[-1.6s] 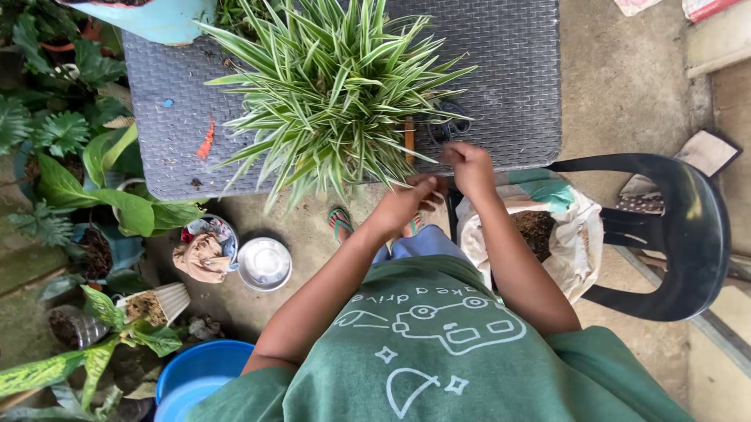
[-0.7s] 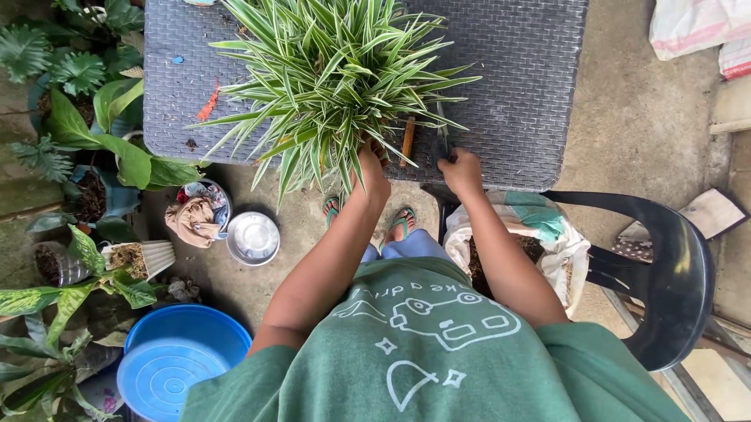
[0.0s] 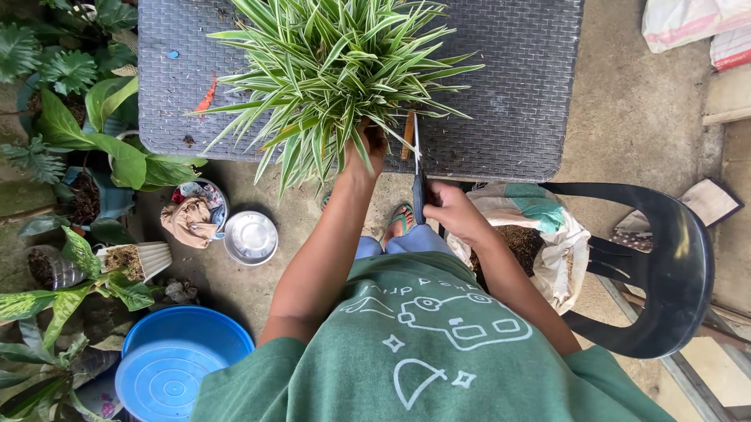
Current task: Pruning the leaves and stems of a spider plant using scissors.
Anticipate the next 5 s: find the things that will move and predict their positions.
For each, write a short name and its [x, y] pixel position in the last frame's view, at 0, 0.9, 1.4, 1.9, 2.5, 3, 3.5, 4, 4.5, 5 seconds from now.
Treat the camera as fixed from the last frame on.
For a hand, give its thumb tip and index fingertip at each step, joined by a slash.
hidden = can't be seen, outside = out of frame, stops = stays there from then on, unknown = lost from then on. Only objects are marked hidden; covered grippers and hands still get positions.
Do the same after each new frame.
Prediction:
scissors with dark blue handles: [419, 178] [426, 184] [426, 183] [428, 189] [429, 187] [431, 184] [469, 151] [489, 179] [406, 211] [398, 196]
thin dried brown leaf: hidden hidden hidden hidden hidden hidden [424, 183] [442, 129] [456, 149] [456, 149]
left hand: [363, 117]/[370, 116] [379, 124]/[386, 132] [359, 124]/[373, 128] [374, 142]/[375, 146] [358, 126]/[370, 125] [377, 135]/[380, 135] [435, 162]/[433, 161] [465, 153]/[454, 140] [336, 159]/[338, 152] [345, 141]/[343, 131]
right hand: [420, 210]/[412, 195] [423, 217]/[419, 198] [428, 216]/[423, 198] [431, 221]/[427, 206] [432, 219]/[428, 203] [432, 218]/[428, 203] [459, 187]/[455, 169] [473, 197]/[475, 192] [402, 229]/[400, 222] [393, 208]/[402, 214]

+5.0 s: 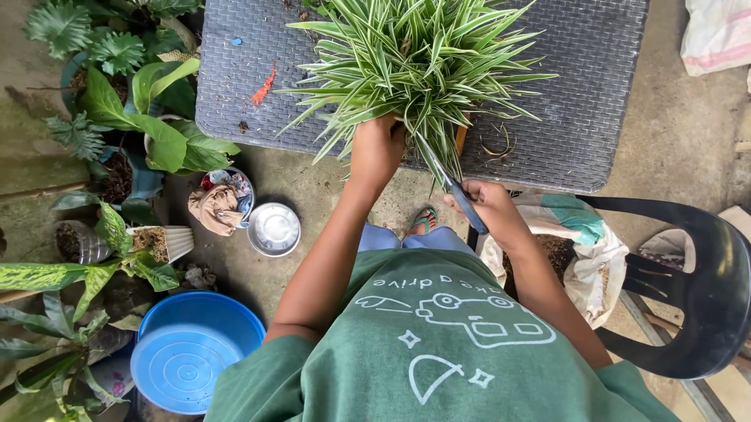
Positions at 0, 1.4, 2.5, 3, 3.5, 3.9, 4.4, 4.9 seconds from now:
scissors with dark blue handles: [453, 188] [446, 171] [554, 200] [569, 199] [502, 201] [439, 198] [430, 199] [422, 187]
left hand: [401, 130]/[400, 119] [401, 131]/[400, 129] [513, 138]/[513, 129] [491, 132]/[482, 132] [457, 219]/[463, 207] [382, 161]/[379, 138] [386, 145]/[387, 135] [380, 146]/[376, 133]
right hand: [446, 200]/[453, 207] [442, 174]/[437, 178] [545, 211]/[541, 211] [560, 210]/[556, 217] [505, 218]/[494, 212] [434, 211]/[435, 214] [429, 211]/[424, 217] [417, 190]/[412, 197]

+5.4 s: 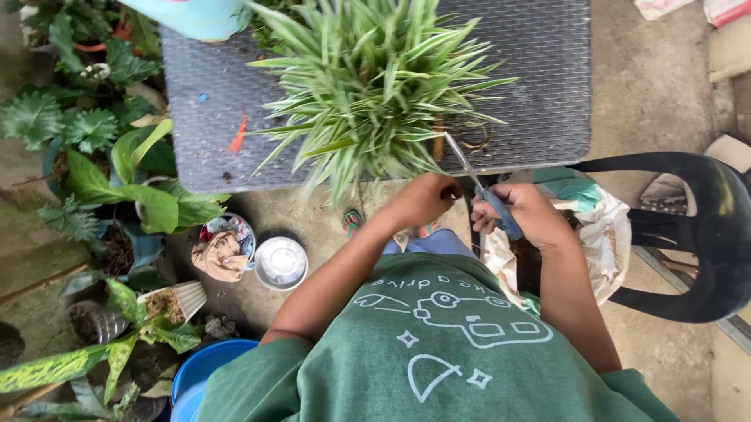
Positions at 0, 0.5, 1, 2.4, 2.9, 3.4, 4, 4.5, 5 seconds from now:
scissors with dark blue handles: [482, 190] [523, 202] [448, 211] [422, 216] [414, 211] [409, 212] [431, 216] [508, 206] [476, 188]
withered yellow leaf: [451, 193] [466, 144] [466, 134] stops
left hand: [451, 203]/[459, 196] [490, 157]/[482, 142] [359, 195]/[369, 194] [365, 184]/[363, 188] [352, 186]/[359, 194] [359, 190]/[363, 199] [395, 220]/[392, 220] [460, 142]/[457, 141] [439, 196]/[436, 185]
right hand: [480, 206]/[476, 208] [524, 213]/[512, 214] [451, 232]/[443, 226] [428, 231]/[422, 230] [420, 219]/[416, 228] [412, 220]/[412, 226] [435, 232]/[442, 234] [500, 218]/[499, 221] [482, 210]/[466, 205]

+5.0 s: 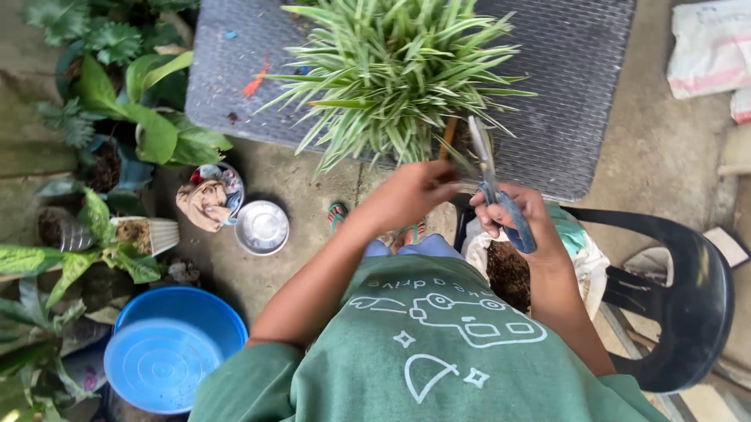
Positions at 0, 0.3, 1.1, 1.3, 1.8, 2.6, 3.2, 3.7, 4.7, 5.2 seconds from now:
scissors with dark blue handles: [493, 190] [422, 202] [397, 199] [394, 197] [393, 186] [393, 194] [384, 202] [371, 205] [365, 196] [364, 185]
left hand: [456, 187]/[455, 177] [322, 148]/[327, 147] [346, 144]/[349, 158] [332, 140]/[343, 156] [340, 152]/[346, 163] [305, 157]/[311, 161] [330, 162]/[337, 168] [329, 187]/[332, 187] [322, 173]/[323, 175] [307, 158]/[306, 160]
right hand: [493, 212]/[478, 204] [432, 224]/[417, 213] [398, 216]/[388, 211] [396, 215]/[385, 210] [400, 204]/[388, 198] [401, 214]/[388, 204] [393, 224]/[382, 214] [374, 223]/[367, 219] [370, 208]/[366, 208] [369, 198]/[362, 198]

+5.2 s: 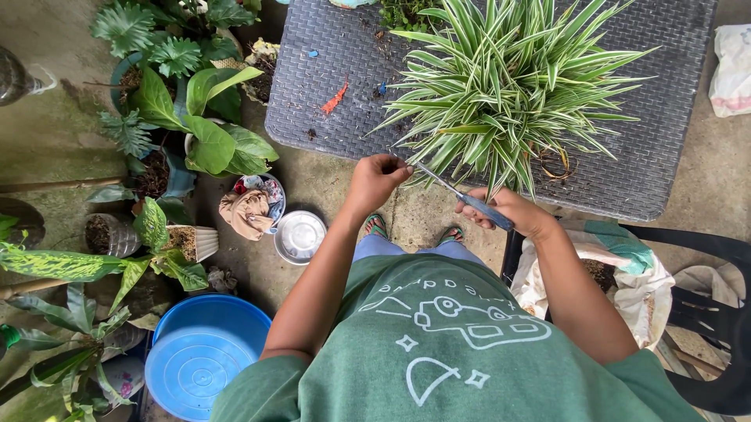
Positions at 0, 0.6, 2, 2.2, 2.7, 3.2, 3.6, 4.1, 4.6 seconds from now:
scissors with dark blue handles: [464, 197] [425, 194] [513, 219] [514, 217] [491, 209] [428, 208] [437, 217] [518, 213] [522, 196]
small green leaf clipping: hidden hidden hidden hidden [444, 166] [353, 140] [361, 134] [370, 127] [370, 127]
left hand: [411, 169]/[406, 171] [369, 145]/[368, 142] [476, 157]/[476, 160] [466, 157]/[468, 160] [454, 162]/[453, 164] [358, 141]/[353, 141] [367, 119]/[358, 127] [491, 182]/[468, 160] [484, 166]/[496, 157]
right hand: [471, 211]/[459, 210] [429, 207]/[423, 210] [519, 233]/[499, 235] [519, 232]/[501, 235] [495, 226]/[483, 226] [430, 225]/[426, 228] [438, 239]/[427, 231] [519, 231]/[501, 230] [520, 210]/[506, 214]

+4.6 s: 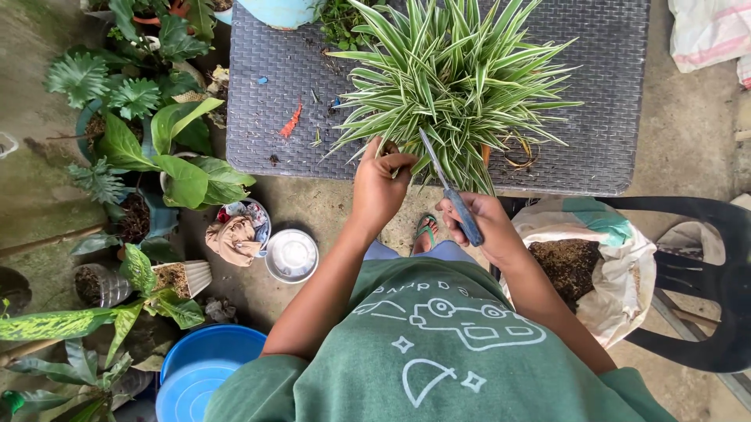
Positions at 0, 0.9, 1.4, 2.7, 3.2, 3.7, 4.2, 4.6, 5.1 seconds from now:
scissors with dark blue handles: [451, 191] [453, 204] [441, 200] [336, 196] [278, 183] [349, 180] [418, 194] [521, 191] [508, 154]
potted spider plant: [452, 84] [452, 84] [452, 84] [452, 84] [452, 84] [469, 105] [453, 113] [454, 124] [465, 126]
left hand: [409, 168]/[417, 157] [404, 148]/[401, 151] [395, 143]/[399, 146] [275, 154]/[268, 154] [256, 114]/[253, 99] [395, 116]/[397, 111] [414, 118]/[418, 115] [443, 104]/[464, 91] [430, 133]/[452, 101]
right hand: [449, 206]/[441, 211] [456, 213]/[443, 224] [444, 209]/[433, 222] [339, 211]/[335, 215] [273, 196]/[271, 200] [337, 199]/[333, 197] [408, 217]/[402, 211] [485, 207]/[485, 195] [479, 162]/[495, 150]

